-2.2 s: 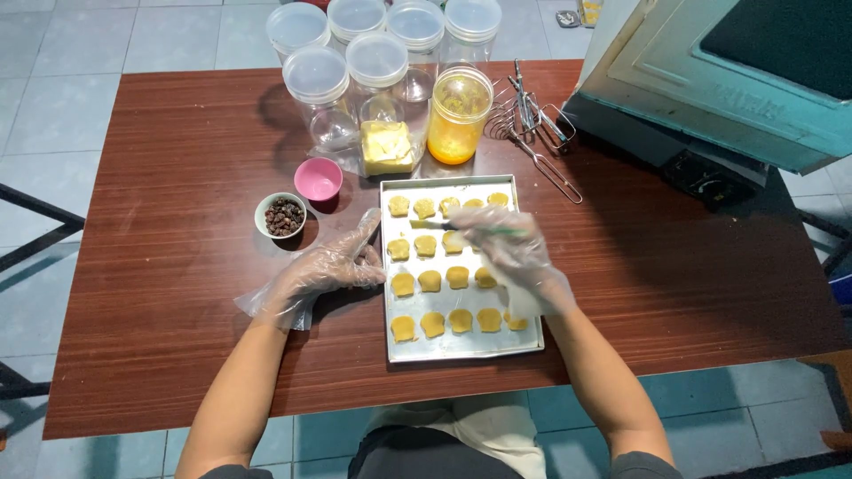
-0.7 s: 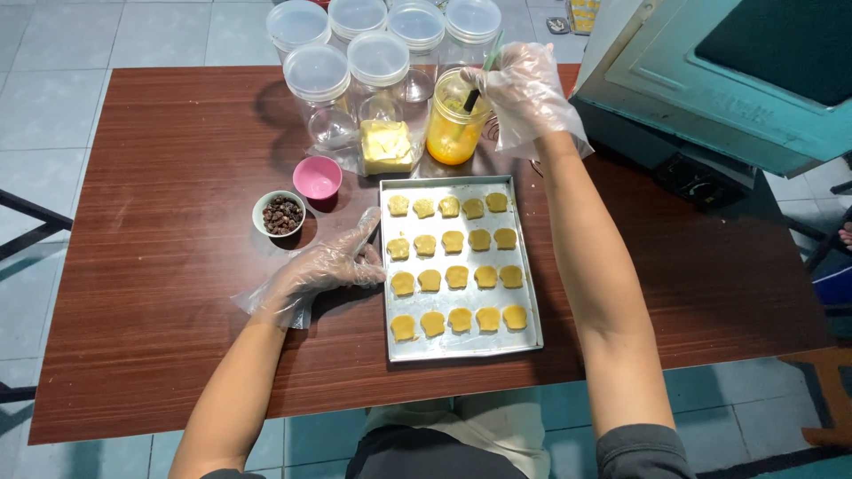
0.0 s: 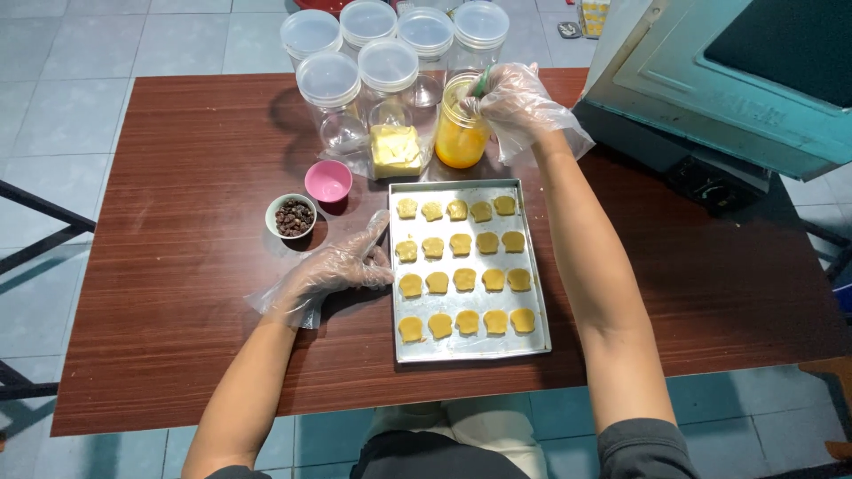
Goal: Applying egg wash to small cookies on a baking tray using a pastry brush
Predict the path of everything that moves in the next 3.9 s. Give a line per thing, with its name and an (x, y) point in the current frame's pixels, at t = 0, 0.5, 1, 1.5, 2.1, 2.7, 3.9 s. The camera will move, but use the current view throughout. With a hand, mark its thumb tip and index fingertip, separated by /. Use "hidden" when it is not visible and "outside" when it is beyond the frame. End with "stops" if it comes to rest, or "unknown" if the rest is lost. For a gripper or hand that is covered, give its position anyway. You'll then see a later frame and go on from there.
green-handled pastry brush: (475, 96) (477, 94) (478, 101) (484, 90) (480, 84) (492, 84) (484, 199)
right hand: (463, 105)/(466, 103) (462, 76)/(477, 84) (461, 98)/(473, 115) (473, 73)/(499, 89) (463, 63)/(501, 87) (475, 58)/(519, 80) (493, 190)/(491, 187)

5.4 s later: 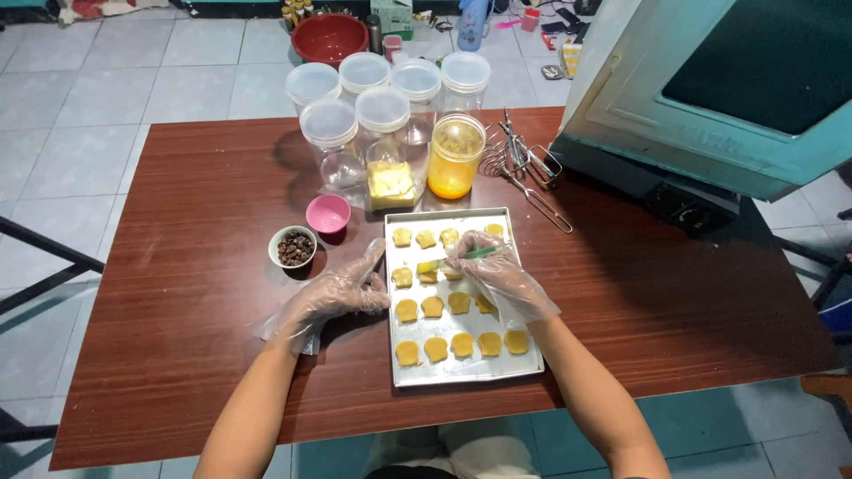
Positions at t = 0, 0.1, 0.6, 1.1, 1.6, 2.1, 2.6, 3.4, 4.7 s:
left hand: (396, 306)/(386, 245) (396, 308)/(386, 247) (390, 306)/(387, 241) (401, 264)/(399, 275) (393, 304)/(388, 247) (394, 288)/(384, 256) (395, 285)/(384, 252) (391, 301)/(387, 245) (395, 299)/(388, 244)
right hand: (438, 269)/(447, 259) (448, 269)/(454, 258) (458, 261)/(462, 252) (459, 258)/(471, 252) (459, 268)/(468, 260) (457, 270)/(467, 264) (454, 281)/(462, 273) (447, 279)/(461, 269) (457, 248)/(468, 244)

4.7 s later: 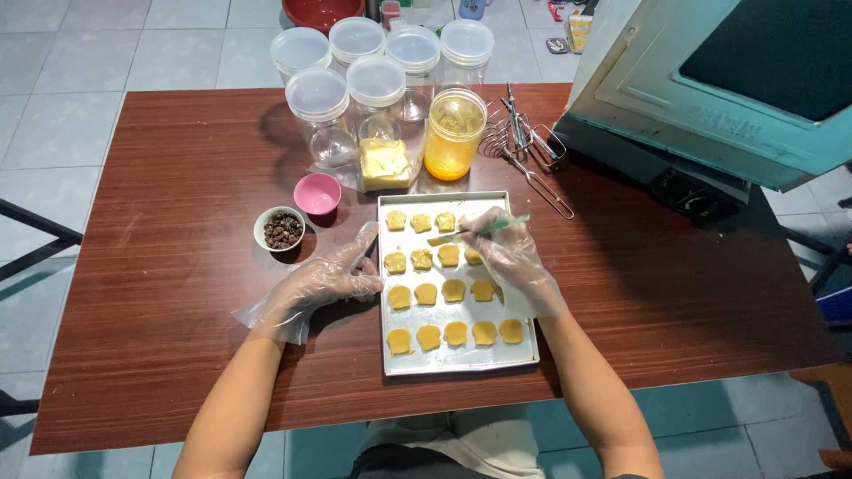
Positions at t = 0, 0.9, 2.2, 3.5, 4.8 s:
green-handled pastry brush: (477, 232) (464, 247) (448, 260) (462, 242) (460, 240)
right hand: (453, 234)/(464, 230) (450, 252)/(453, 253) (439, 270)/(442, 275) (447, 251)/(450, 249) (443, 251)/(446, 250)

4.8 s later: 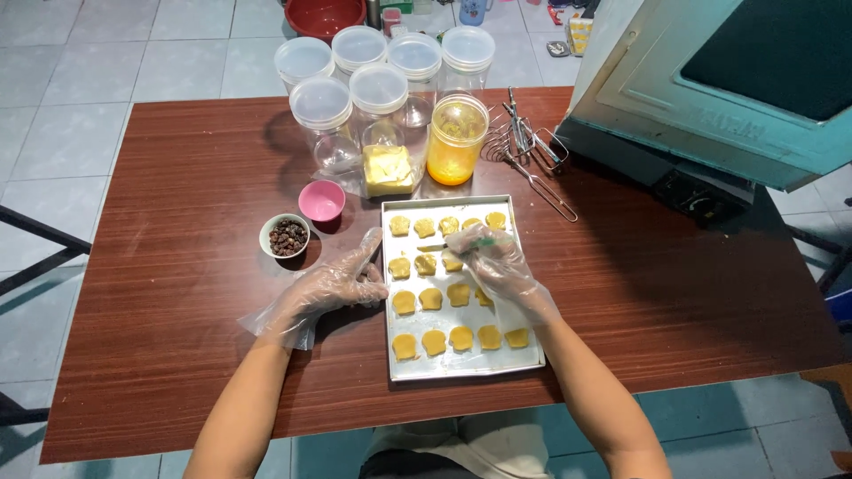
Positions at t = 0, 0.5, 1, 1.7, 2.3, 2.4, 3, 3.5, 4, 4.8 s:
left hand: (390, 293)/(381, 235) (395, 280)/(392, 251) (392, 288)/(387, 240) (386, 292)/(380, 225) (388, 292)/(379, 232) stops
right hand: (447, 255)/(451, 253) (449, 252)/(447, 250) (445, 257)/(449, 259) (486, 240)/(490, 235) (450, 255)/(450, 253) (446, 261)/(446, 260) (457, 258)/(456, 255) (459, 254)/(459, 247) (454, 260)/(448, 258) (456, 260)/(458, 250)

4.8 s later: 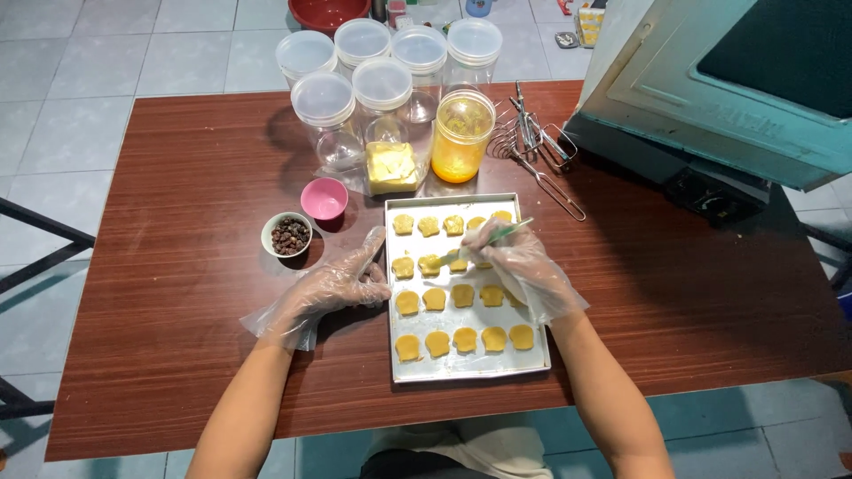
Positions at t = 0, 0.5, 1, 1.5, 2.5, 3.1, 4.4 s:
green-handled pastry brush: (479, 243) (486, 240) (501, 229) (495, 233) (497, 257) (497, 238) (505, 229)
right hand: (463, 261)/(464, 251) (468, 247)/(473, 240) (478, 227)/(492, 226) (478, 235)/(486, 229) (487, 271)/(499, 278) (481, 249)/(481, 242) (488, 237)/(493, 235)

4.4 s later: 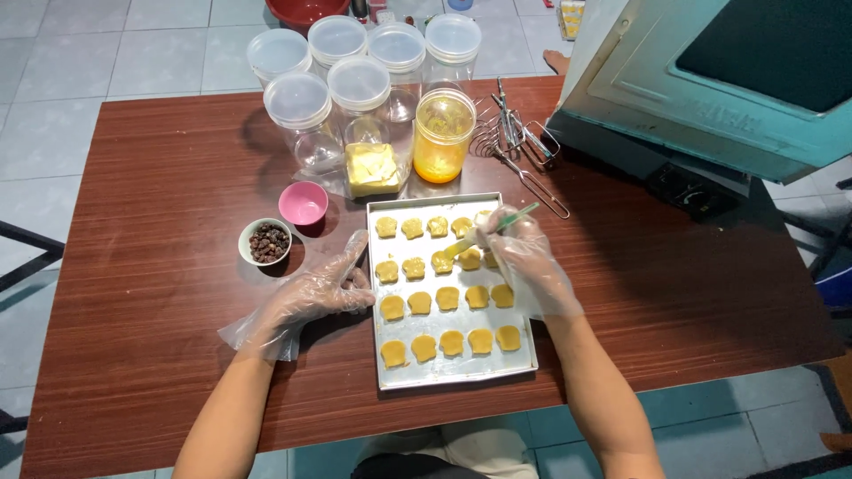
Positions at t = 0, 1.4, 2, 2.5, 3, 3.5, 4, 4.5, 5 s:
green-handled pastry brush: (490, 230) (490, 235) (479, 262) (482, 243) (474, 269) (478, 266) (485, 235) (483, 262) (479, 253)
left hand: (375, 300)/(370, 241) (380, 298)/(379, 262) (374, 270)/(359, 240) (378, 302)/(369, 241) stops
right hand: (473, 239)/(478, 237) (484, 255)/(487, 246) (469, 266)/(469, 276) (463, 259)/(471, 254) (457, 267)/(465, 282) (467, 275)/(475, 286) (474, 238)/(476, 245) (468, 270)/(476, 282) (459, 256)/(463, 267)

